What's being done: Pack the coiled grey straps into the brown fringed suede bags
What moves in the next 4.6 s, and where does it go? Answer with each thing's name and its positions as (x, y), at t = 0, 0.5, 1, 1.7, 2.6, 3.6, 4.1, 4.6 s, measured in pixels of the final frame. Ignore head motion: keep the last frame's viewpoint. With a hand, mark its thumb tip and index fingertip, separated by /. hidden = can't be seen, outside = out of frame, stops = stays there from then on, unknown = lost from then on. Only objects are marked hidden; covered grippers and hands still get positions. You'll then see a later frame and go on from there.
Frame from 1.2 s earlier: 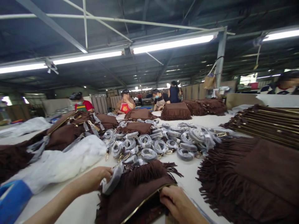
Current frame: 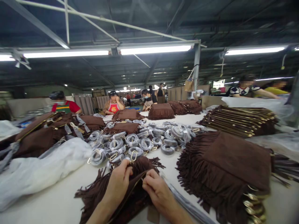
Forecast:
brown fringed suede bag: (124, 194) (119, 197) (118, 196) (115, 194) (116, 195) (115, 197) (122, 197) (120, 194)
coiled grey strap with gold clasps: (104, 184) (112, 195) (114, 193) (109, 195) (113, 195) (112, 196) (111, 197) (145, 186)
left hand: (130, 168)/(131, 174) (137, 176)/(142, 176) (142, 180)/(146, 180) (140, 177)/(137, 186) (147, 180)/(147, 187) (142, 187)/(147, 186) (98, 207)/(102, 200) (109, 202)/(111, 210)
right hand: (145, 185)/(147, 192) (146, 186)/(149, 191) (147, 183)/(149, 190) (147, 178)/(150, 180) (148, 178)/(150, 177) (151, 181)/(151, 181) (113, 221)/(117, 205) (149, 205)/(146, 197)

